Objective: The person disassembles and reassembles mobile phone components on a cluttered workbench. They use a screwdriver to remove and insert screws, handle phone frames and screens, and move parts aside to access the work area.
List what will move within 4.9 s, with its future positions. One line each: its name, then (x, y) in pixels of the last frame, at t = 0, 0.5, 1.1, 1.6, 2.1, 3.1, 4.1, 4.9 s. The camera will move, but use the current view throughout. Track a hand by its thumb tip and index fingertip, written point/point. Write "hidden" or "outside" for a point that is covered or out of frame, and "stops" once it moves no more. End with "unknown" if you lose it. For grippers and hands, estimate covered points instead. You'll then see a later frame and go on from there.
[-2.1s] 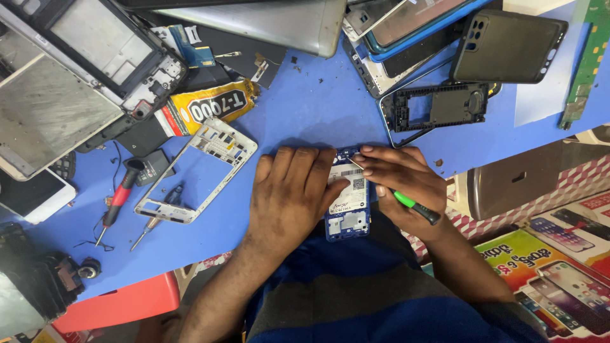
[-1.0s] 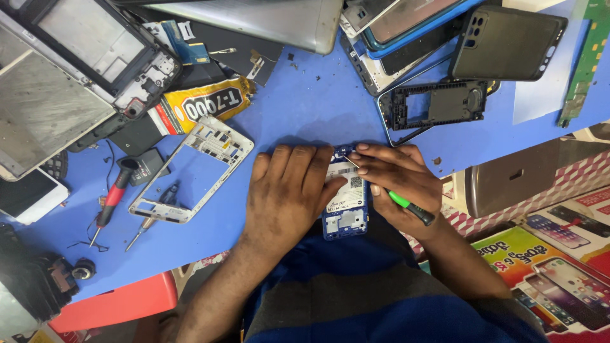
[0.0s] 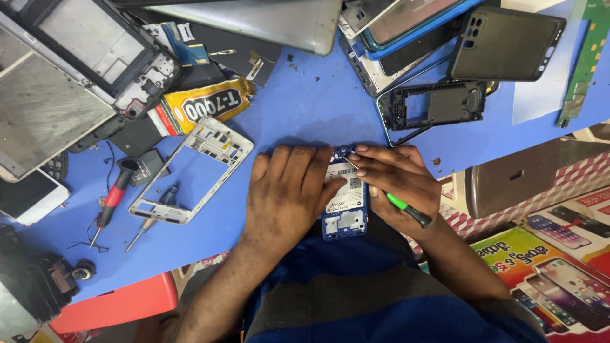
blue phone with exposed back and white label: (343, 192) (344, 192) (344, 193) (344, 194) (344, 193) (349, 199) (338, 202) (328, 198)
green and black screwdriver: (393, 198) (394, 198) (398, 197) (398, 198) (397, 196) (403, 199) (387, 204) (380, 203)
left hand: (344, 183)/(326, 150) (344, 183)/(326, 150) (346, 182)/(328, 150) (344, 183)/(328, 150) (345, 184)/(327, 152) (337, 188)/(325, 160) (325, 181)/(314, 159) (326, 180)/(314, 155)
right hand: (364, 181)/(361, 174) (366, 182)/(363, 173) (368, 182)/(364, 171) (370, 183)/(365, 172) (370, 184)/(364, 172) (381, 194)/(373, 177) (371, 198)/(365, 185) (355, 185)/(352, 178)

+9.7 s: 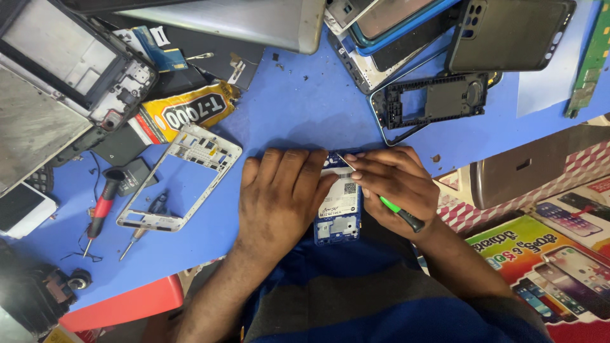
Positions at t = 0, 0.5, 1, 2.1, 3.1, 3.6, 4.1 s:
green and black screwdriver: (385, 200) (402, 195) (403, 181) (386, 180) (420, 187) (384, 202) (364, 211)
left hand: (334, 177)/(321, 154) (335, 178)/(322, 154) (329, 173)/(335, 152) (300, 182)/(286, 194) (260, 267)/(252, 240) (321, 221)/(301, 172) (317, 206)/(292, 186)
right hand: (359, 181)/(358, 174) (374, 183)/(373, 168) (379, 207)/(371, 162) (348, 184)/(360, 164) (406, 187)/(396, 158) (358, 213)/(360, 174) (339, 209)/(338, 178)

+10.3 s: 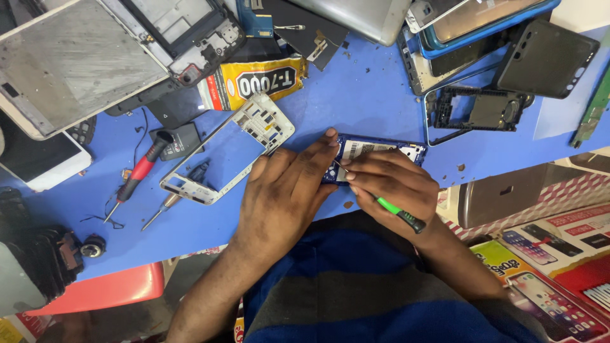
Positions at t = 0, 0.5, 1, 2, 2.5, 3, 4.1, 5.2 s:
green and black screwdriver: (382, 201) (387, 202) (381, 201) (382, 200) (375, 202) (378, 201) (394, 197) (430, 177)
left hand: (334, 192)/(331, 143) (333, 192)/(330, 144) (332, 192)/(329, 143) (332, 190)/(330, 143) (332, 191)/(330, 143) (332, 190)/(330, 142) (335, 190)/(328, 153) (335, 156)/(331, 156)
right hand: (352, 185)/(353, 176) (354, 179)/(354, 174) (351, 181)/(351, 174) (350, 180)/(351, 174) (345, 183)/(346, 176) (347, 181)/(348, 174) (359, 183)/(362, 169) (410, 192)/(394, 144)

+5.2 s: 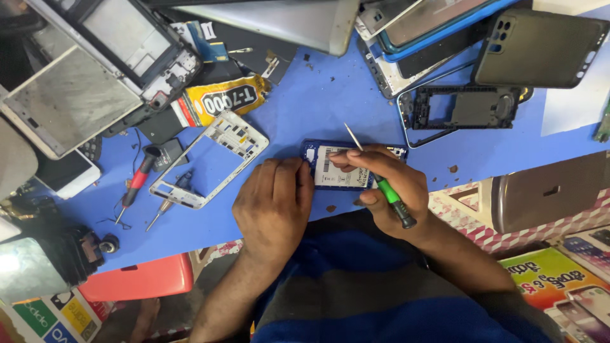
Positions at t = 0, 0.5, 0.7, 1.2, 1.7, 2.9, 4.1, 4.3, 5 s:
blue phone with exposed back and white label: (353, 167) (353, 167) (353, 167) (353, 167) (353, 167) (344, 195) (328, 151) (324, 148) (300, 151)
green and black screwdriver: (384, 184) (385, 181) (385, 179) (387, 182) (380, 198) (375, 194) (438, 185) (474, 199) (513, 190)
left hand: (303, 165)/(296, 166) (295, 164)/(289, 165) (287, 166)/(281, 165) (166, 263)/(149, 263) (241, 236)/(221, 240) (311, 242)/(292, 175) (289, 190)/(270, 152) (274, 187)/(259, 148) (257, 186)/(242, 151)
right hand: (362, 199)/(352, 152) (369, 194)/(356, 149) (370, 192)/(354, 149) (370, 188)/(358, 155) (333, 224)/(343, 179) (325, 225)/(340, 190) (421, 190)/(422, 168) (469, 222)/(466, 187) (537, 210)/(503, 177)

